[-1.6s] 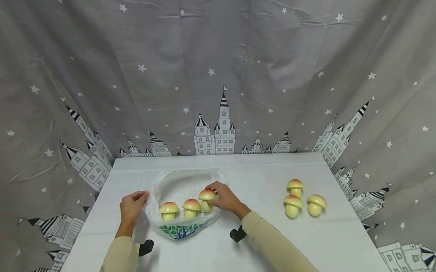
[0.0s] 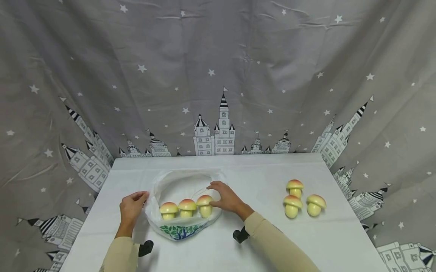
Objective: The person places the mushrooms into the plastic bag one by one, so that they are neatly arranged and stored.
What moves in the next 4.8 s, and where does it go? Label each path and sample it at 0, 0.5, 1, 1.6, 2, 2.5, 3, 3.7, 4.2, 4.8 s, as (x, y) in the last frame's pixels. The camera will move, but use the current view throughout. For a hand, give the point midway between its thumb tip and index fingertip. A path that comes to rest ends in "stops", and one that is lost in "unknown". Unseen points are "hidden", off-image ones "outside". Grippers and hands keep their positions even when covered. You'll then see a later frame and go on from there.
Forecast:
yellow toy mushroom with red-tinted cap: (292, 206) (292, 206) (292, 206) (292, 206) (292, 206) (292, 206) (291, 206) (290, 207) (289, 205) (279, 204)
right hand: (200, 195) (220, 186) (247, 182) (275, 186) (278, 191) (279, 195) (279, 197) (280, 199) (281, 198) (271, 196)

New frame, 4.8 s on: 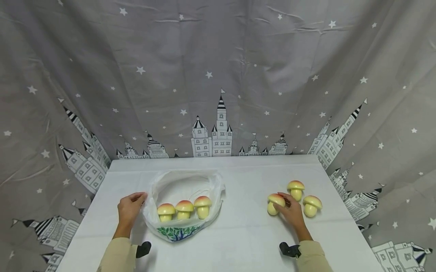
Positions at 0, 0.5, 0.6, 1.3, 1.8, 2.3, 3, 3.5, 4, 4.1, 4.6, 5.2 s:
yellow toy mushroom with red-tinted cap: (275, 204) (260, 199) (255, 198) (233, 190) (222, 186) (208, 186) (188, 187) (176, 189) (167, 191) (168, 191) (166, 191) (170, 193)
right hand: (268, 197) (253, 194) (248, 193) (227, 185) (216, 181) (201, 181) (182, 182) (170, 185) (162, 187) stops

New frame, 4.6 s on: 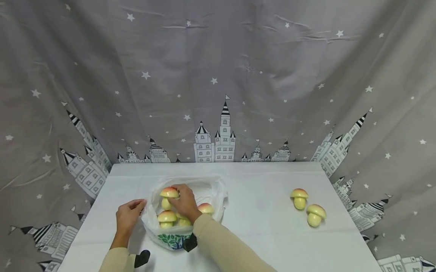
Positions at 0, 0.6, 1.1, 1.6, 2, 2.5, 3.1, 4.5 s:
right hand: (163, 192) (165, 194) (164, 197) (166, 192) (184, 188) (214, 182) (249, 182) (289, 192)

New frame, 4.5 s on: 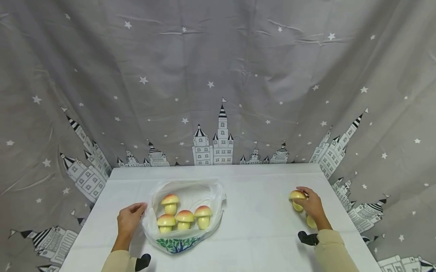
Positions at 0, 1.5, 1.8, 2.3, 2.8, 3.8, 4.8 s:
yellow toy mushroom with red-tinted cap: (297, 199) (293, 199) (290, 199) (279, 194) (263, 189) (238, 188) (219, 188)
right hand: (288, 194) (286, 194) (283, 193) (272, 188) (256, 184) (231, 183) (213, 183)

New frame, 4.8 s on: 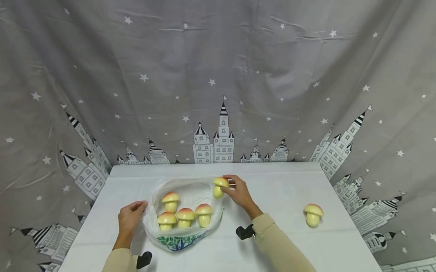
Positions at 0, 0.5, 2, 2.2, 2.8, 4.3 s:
yellow toy mushroom with red-tinted cap: (220, 187) (213, 188) (193, 194) (191, 195) (188, 197) (187, 198)
right hand: (214, 181) (207, 183) (186, 189) (184, 189) (182, 192) (220, 185)

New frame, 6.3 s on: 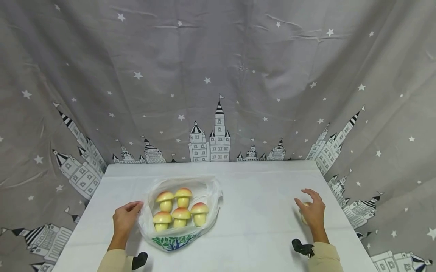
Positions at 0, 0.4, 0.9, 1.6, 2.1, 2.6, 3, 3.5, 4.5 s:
yellow toy mushroom with pale cap: (305, 214) (305, 214) (306, 211) (307, 212) (304, 212) (292, 209) (281, 206) (272, 204) (250, 196)
right hand: (290, 195) (294, 202) (296, 204) (301, 206) (299, 206) (287, 203) (275, 200) (266, 199) (244, 190)

